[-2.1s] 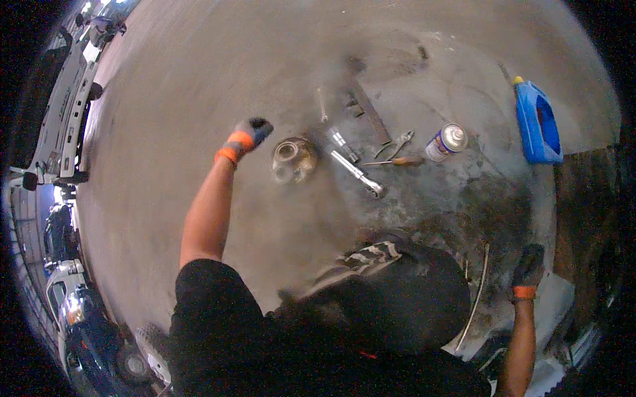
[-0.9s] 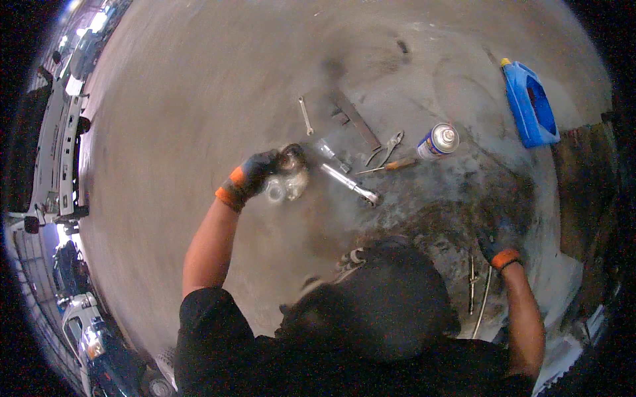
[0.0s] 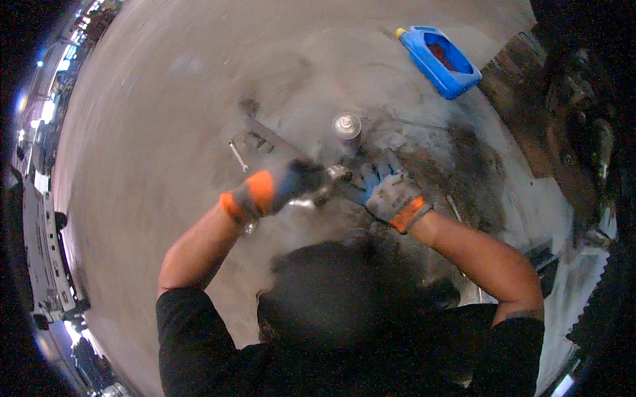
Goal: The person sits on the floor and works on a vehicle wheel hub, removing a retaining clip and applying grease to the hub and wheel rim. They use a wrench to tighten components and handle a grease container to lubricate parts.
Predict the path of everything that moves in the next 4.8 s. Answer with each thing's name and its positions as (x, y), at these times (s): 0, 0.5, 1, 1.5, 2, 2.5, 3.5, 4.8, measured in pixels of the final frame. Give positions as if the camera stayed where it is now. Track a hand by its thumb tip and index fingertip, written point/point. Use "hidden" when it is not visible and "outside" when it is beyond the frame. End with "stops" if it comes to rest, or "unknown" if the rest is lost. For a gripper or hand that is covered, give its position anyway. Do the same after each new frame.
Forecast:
tapered roller bearing: (333, 179) (387, 142) (398, 153) (421, 145) (434, 147) (530, 170) (598, 178) (582, 140)
left hand: (319, 181)/(328, 177) (376, 156)/(392, 150) (390, 162)/(400, 149) (407, 149)/(427, 145) (427, 160)/(439, 149) (526, 191)/(536, 178) (604, 161)/(605, 180) (545, 120)/(556, 112)
right hand: (350, 199)/(347, 167) (420, 221)/(415, 180) (506, 272)/(518, 256) (509, 330)/(500, 328) (489, 327)/(499, 325) (531, 296)/(540, 292) (586, 190)/(595, 183) (582, 165)/(585, 157)

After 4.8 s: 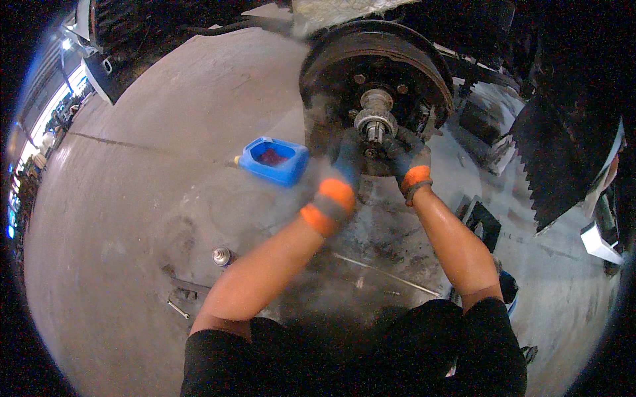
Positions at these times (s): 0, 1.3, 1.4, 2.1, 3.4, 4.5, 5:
tapered roller bearing: (376, 123) (383, 106) (382, 106) (377, 112) (378, 103) stops
left hand: (334, 146)/(339, 131) (358, 119)/(371, 117) (360, 120)/(370, 117) (357, 125)/(358, 116) (363, 114)/(365, 111) (361, 122)/(356, 114) (364, 127)/(361, 117)
right hand: (387, 140)/(393, 129) (393, 129)/(395, 121) (394, 130)/(395, 122) (392, 128)/(391, 120) (394, 120)/(400, 115) (394, 119)/(396, 112) (409, 127)/(408, 126)

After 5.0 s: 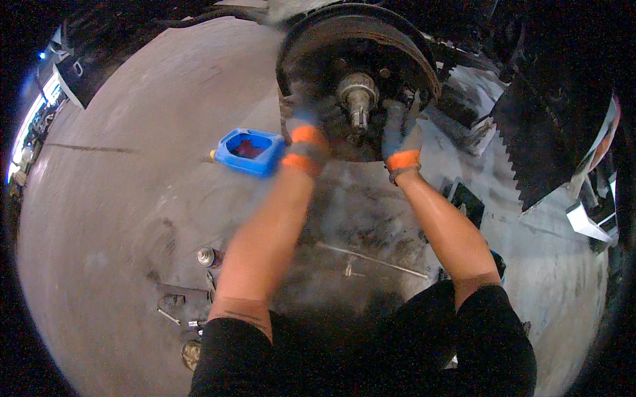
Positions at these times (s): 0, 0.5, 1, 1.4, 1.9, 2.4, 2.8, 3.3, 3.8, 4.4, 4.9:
sliding T-handle socket wrench: (366, 275) (366, 275) (351, 273) (351, 263) (398, 224) (383, 211) (388, 190) (407, 171) (402, 147) (369, 181) (401, 184)
left hand: (341, 112)/(339, 102) (331, 182)/(340, 176) (292, 153)/(296, 162) (312, 115)/(317, 102) (366, 183)/(368, 187) (364, 159)/(368, 162) (324, 107)/(331, 94) (331, 107)/(340, 92) (323, 110)/(328, 98) (310, 105)/(318, 100) (324, 108)/(327, 104)
right hand: (390, 111)/(388, 110) (328, 179)/(328, 169) (352, 265)/(349, 256) (353, 278)/(354, 272) (390, 234)/(374, 226) (368, 255)/(355, 238) (367, 220)/(359, 206) (381, 206)/(386, 193) (366, 172)/(363, 158) (351, 193)/(344, 183) (391, 227)/(389, 215)

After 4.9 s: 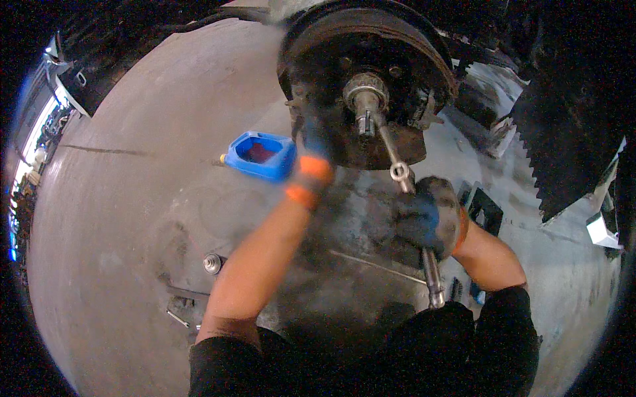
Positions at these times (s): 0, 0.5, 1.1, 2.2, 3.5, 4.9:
sliding T-handle socket wrench: (411, 203) (414, 207) (382, 214) (416, 168) (396, 162) (415, 157)
left hand: (332, 111)/(336, 107) (318, 108)/(333, 103) (307, 109)/(326, 106) (325, 108)/(336, 102) (309, 108)/(331, 109) (316, 102)/(337, 107)
right hand: (401, 245)/(400, 232) (396, 227)/(398, 219) (377, 230)/(369, 222) (391, 188)/(392, 184) (370, 173)/(376, 170) (396, 159)/(392, 149)

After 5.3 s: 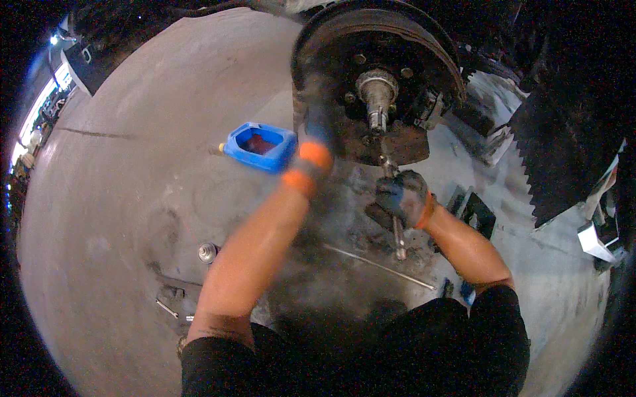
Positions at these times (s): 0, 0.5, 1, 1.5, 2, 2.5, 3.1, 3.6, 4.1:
sliding T-handle socket wrench: (393, 196) (430, 200) (430, 166) (383, 169) (409, 156) (421, 197) (383, 196) (390, 242) (393, 278)
left hand: (324, 107)/(330, 97) (321, 107)/(328, 100) (320, 108)/(330, 100) (319, 102)/(334, 101) (313, 114)/(319, 105) (323, 104)/(334, 103) (342, 108)/(343, 93) (340, 106)/(338, 85) (360, 92)/(365, 77)
right hand: (380, 213)/(383, 202) (409, 208)/(407, 202) (406, 170)/(403, 156) (367, 179)/(371, 175) (385, 168)/(388, 159) (422, 169)/(415, 180) (390, 177)/(375, 177) (383, 247)/(372, 250) (388, 253)/(381, 257)

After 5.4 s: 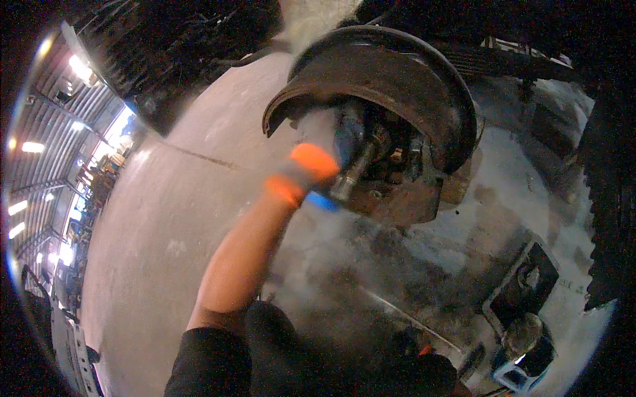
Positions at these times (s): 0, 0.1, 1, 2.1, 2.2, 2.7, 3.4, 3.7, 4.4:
sliding T-handle socket wrench: hidden hidden (423, 287) (399, 295) (398, 295) (401, 270) (381, 269) (357, 267) (336, 233)
left hand: (328, 167)/(330, 152) (332, 164)/(334, 147) (321, 175)/(329, 178) (373, 252)/(394, 250) (365, 257)/(387, 253) (348, 221)/(369, 227) (345, 237)/(342, 250) (340, 229)/(352, 248) (329, 202)/(352, 213)
right hand: (417, 313)/(411, 317) (418, 313)/(413, 317) (427, 275)/(421, 282) (430, 313)/(417, 315) (428, 321)/(415, 323) (443, 353)/(432, 355) (380, 343)/(376, 349) (364, 339)/(366, 348) (332, 260)/(353, 270)

